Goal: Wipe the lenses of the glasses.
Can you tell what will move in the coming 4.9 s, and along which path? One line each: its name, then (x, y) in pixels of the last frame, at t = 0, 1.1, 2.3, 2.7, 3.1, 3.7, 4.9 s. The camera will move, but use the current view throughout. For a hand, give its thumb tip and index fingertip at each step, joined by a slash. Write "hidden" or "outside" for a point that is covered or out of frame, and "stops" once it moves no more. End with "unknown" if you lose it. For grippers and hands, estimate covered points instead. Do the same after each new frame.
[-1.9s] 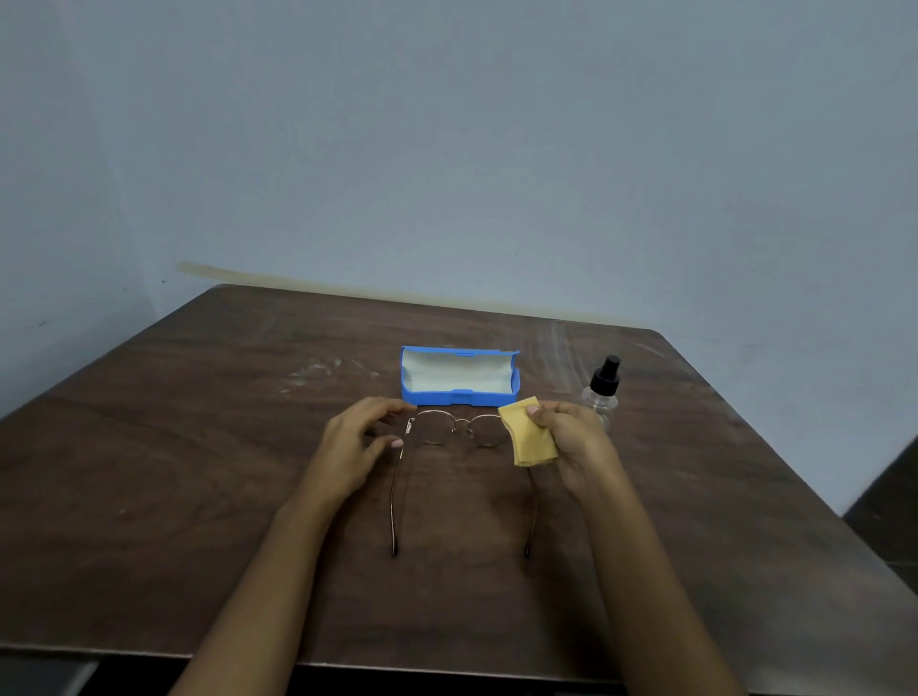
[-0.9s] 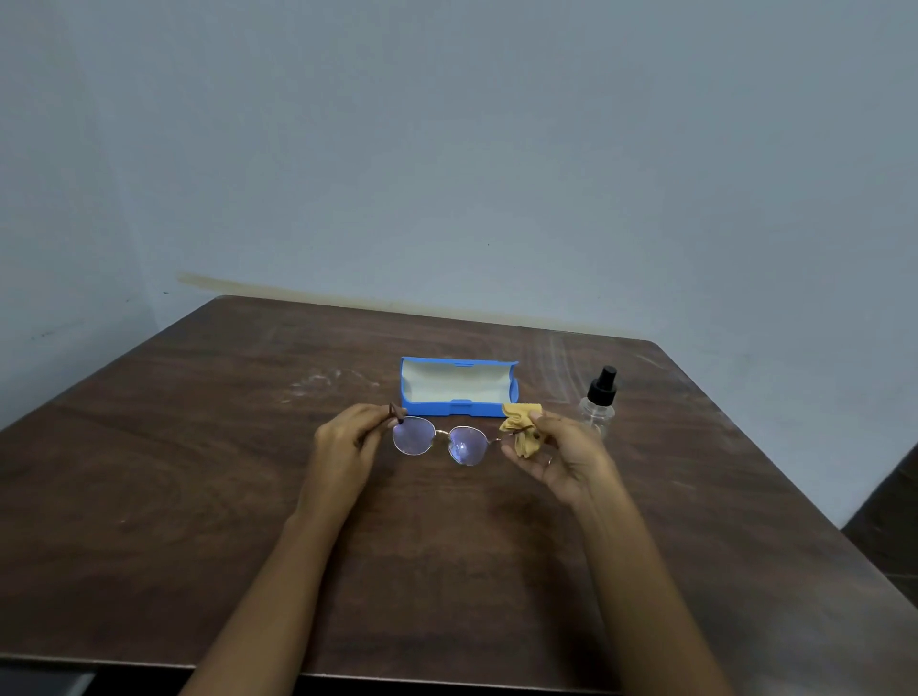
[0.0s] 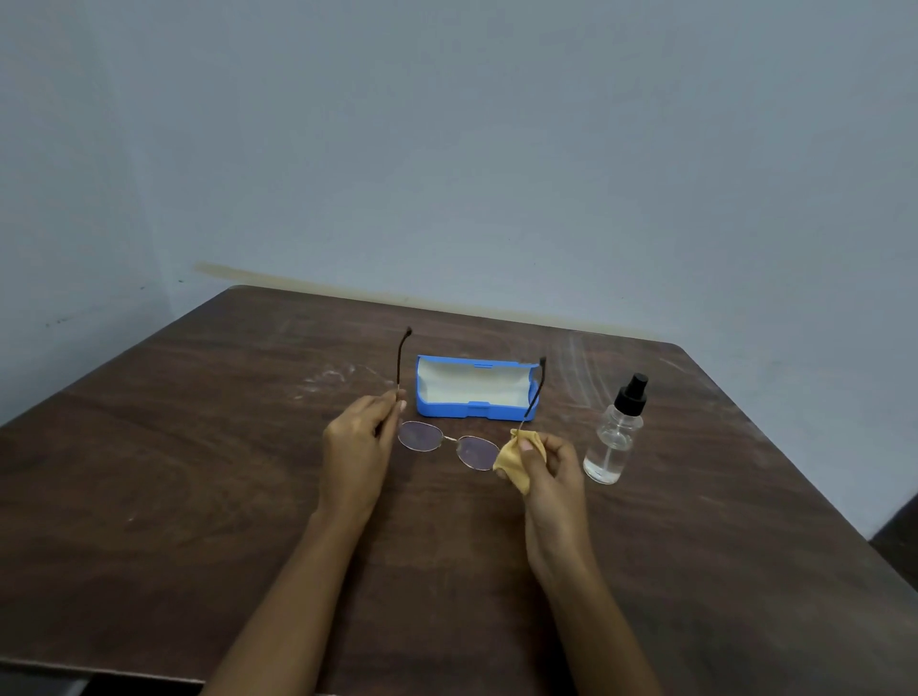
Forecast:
thin metal-framed glasses: (450, 439) (456, 400) (465, 416) stops
yellow cleaning cloth: (518, 459) (522, 429) (442, 425) (445, 417) (443, 428) stops
left hand: (400, 410)/(399, 392) (391, 418)/(406, 406) (397, 423)/(418, 403) (389, 423)/(413, 400) (389, 427)/(417, 401) (388, 422)/(409, 398) (388, 419)/(409, 398)
right hand: (522, 440)/(525, 433) (519, 419)/(519, 407) (423, 496)/(415, 463) (432, 431)/(416, 409) (443, 453)/(427, 434) (437, 447)/(415, 420) (441, 456)/(434, 448)

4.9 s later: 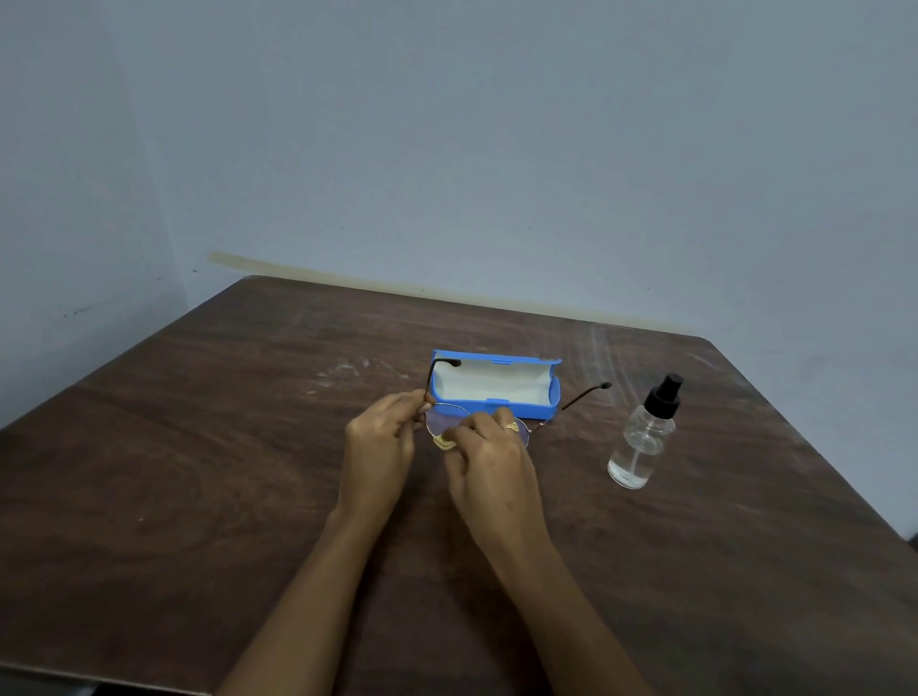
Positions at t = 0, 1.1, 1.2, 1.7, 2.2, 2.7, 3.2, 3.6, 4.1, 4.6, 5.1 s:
thin metal-framed glasses: (478, 418) (468, 418) (471, 419) (478, 419) (468, 426) (462, 422) (466, 421) (471, 419) (469, 425) (469, 414) (459, 386)
yellow cleaning cloth: (462, 435) (501, 430) (506, 433) (508, 430) (498, 434) (500, 437) (507, 446) (499, 424) (507, 438) (548, 441) (558, 436)
left hand: (403, 419)/(425, 397) (385, 422)/(413, 395) (388, 425)/(418, 397) (393, 432)/(423, 397) (393, 419)/(411, 393) (393, 409)/(406, 391) (392, 419)/(413, 397) (391, 427)/(417, 398) (391, 422)/(412, 398) (393, 414)/(408, 393) (396, 403)/(400, 390)
right hand: (459, 460)/(451, 451) (501, 444)/(496, 437) (507, 444)/(500, 436) (510, 420)/(512, 422) (498, 437)/(487, 422) (516, 451)/(493, 442) (507, 439)/(503, 426) (493, 450)/(493, 436) (510, 457)/(505, 448) (538, 436)/(528, 421) (557, 423)/(558, 406)

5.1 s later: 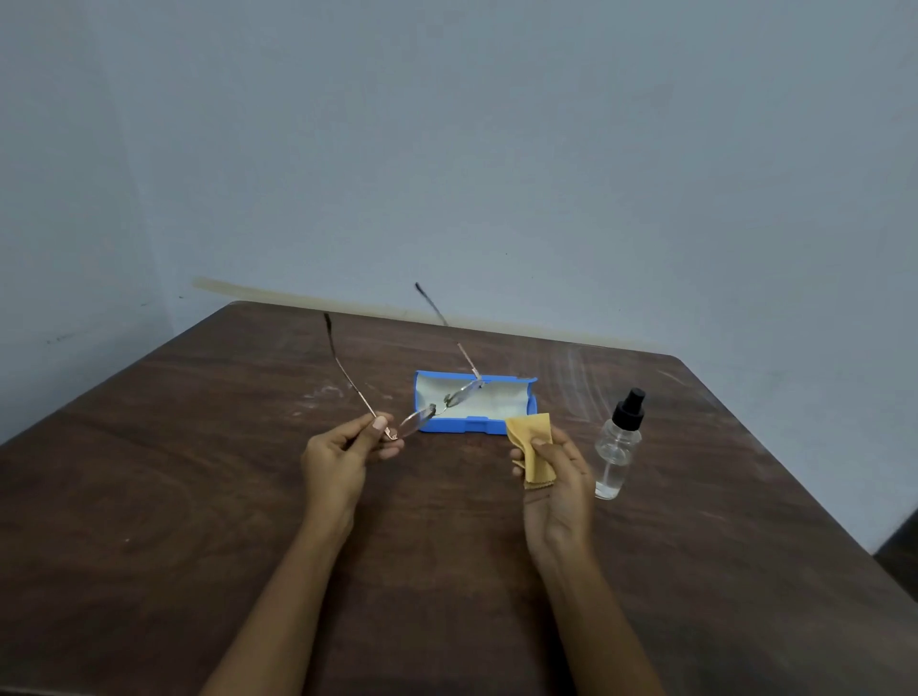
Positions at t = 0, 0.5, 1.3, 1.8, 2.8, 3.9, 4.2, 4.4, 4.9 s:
yellow cleaning cloth: (532, 448) (463, 444) (408, 412) (389, 400) (411, 415) (445, 387) (469, 361) (445, 369) (468, 389)
right hand: (531, 436)/(532, 419) (464, 430)/(461, 407) (414, 431)/(402, 418) (397, 424)/(385, 406) (426, 434)/(411, 416) (462, 406)/(453, 384) (480, 380)/(473, 352) (462, 391)/(450, 367) (481, 411)/(471, 389)

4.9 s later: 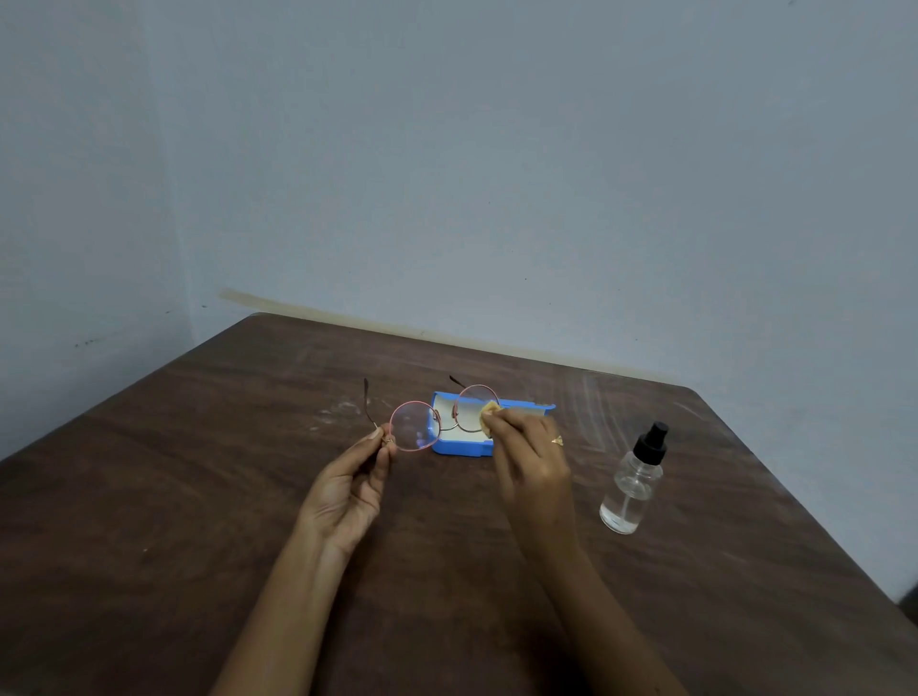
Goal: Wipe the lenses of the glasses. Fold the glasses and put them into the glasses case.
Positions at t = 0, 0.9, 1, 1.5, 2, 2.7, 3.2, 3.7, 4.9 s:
thin metal-framed glasses: (448, 425) (450, 427) (447, 423) (452, 428) (447, 428) (450, 426) (455, 435) (463, 444) (502, 503)
yellow cleaning cloth: (491, 415) (462, 419) (471, 422) (500, 408) (468, 425) (497, 422) (506, 454) (568, 508) (648, 603)
left hand: (381, 439)/(390, 432) (385, 443)/(393, 433) (385, 442)/(392, 432) (385, 438)/(395, 435) (383, 434)/(390, 430) (387, 439)/(397, 436) (388, 438)/(401, 436) (395, 441)/(414, 441) (440, 479)/(457, 475)
right hand: (502, 438)/(493, 415) (470, 443)/(462, 420) (476, 447)/(468, 422) (497, 411)/(494, 388) (469, 450)/(461, 425) (495, 415)/(493, 394) (500, 430)/(494, 420) (543, 467)/(537, 466) (618, 531)/(619, 520)

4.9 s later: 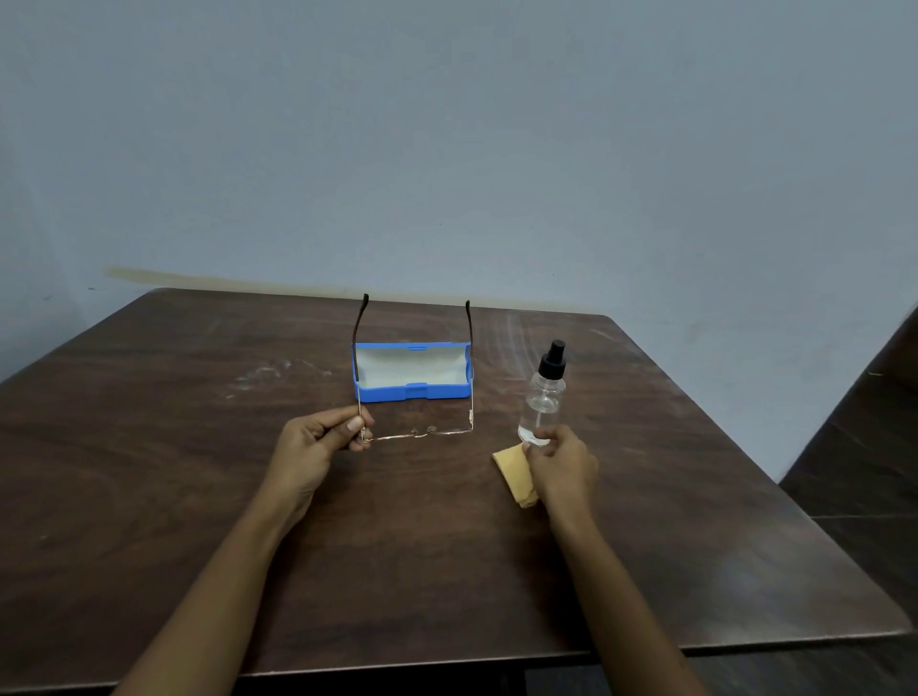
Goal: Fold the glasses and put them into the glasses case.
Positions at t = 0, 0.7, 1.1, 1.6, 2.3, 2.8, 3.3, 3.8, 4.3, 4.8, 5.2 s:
thin metal-framed glasses: (422, 432) (423, 437) (414, 429) (414, 429) (415, 426) (413, 423) (410, 427) (408, 424) (408, 419) (409, 416) (406, 427)
yellow cleaning cloth: (516, 475) (535, 471) stops
left hand: (359, 420)/(374, 413) (359, 420)/(374, 410) (348, 417)/(365, 403) (350, 406)/(369, 396) (349, 414)/(357, 391) (351, 410)/(347, 370) (349, 411)/(349, 373) (352, 408)/(359, 386) (347, 413)/(358, 398) (349, 417)/(350, 402) (343, 427)/(352, 425)
right hand: (532, 441)/(534, 433) (485, 410)/(485, 392) (470, 404)/(469, 382) (464, 416)/(452, 401) (464, 420)/(450, 409) (460, 422)/(453, 418) (460, 423)/(450, 420) (456, 425)/(452, 405) (463, 421)/(462, 411) (458, 425)/(454, 417) (467, 427)/(456, 426)

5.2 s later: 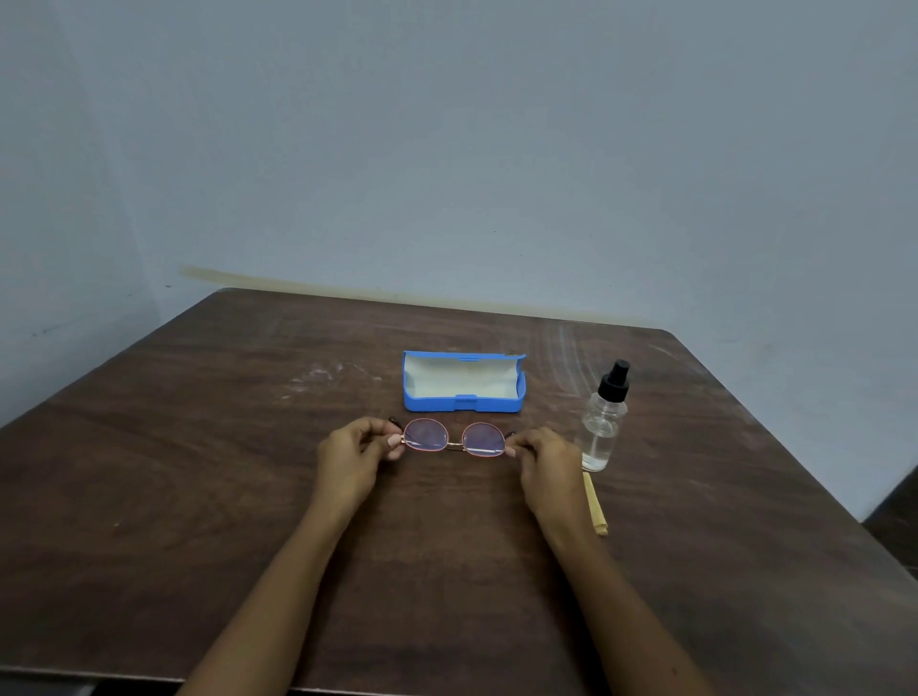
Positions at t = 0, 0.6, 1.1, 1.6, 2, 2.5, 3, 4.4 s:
yellow cleaning cloth: (594, 504) (594, 504) (594, 504) (594, 504) (594, 504) (594, 504) hidden (609, 520)
left hand: (391, 437)/(400, 435) (386, 443)/(397, 444) (389, 446)/(397, 444) (393, 440)/(399, 435) (397, 443)/(399, 441) (394, 442)/(397, 440) (439, 433)/(445, 427) (582, 486)/(581, 485)
right hand: (517, 445)/(506, 444) (513, 444)/(503, 441) (512, 445)/(504, 442) (513, 444)/(504, 440) (513, 444)/(505, 437) (513, 448)/(504, 442) (540, 434)/(529, 431) (588, 478)/(581, 467)

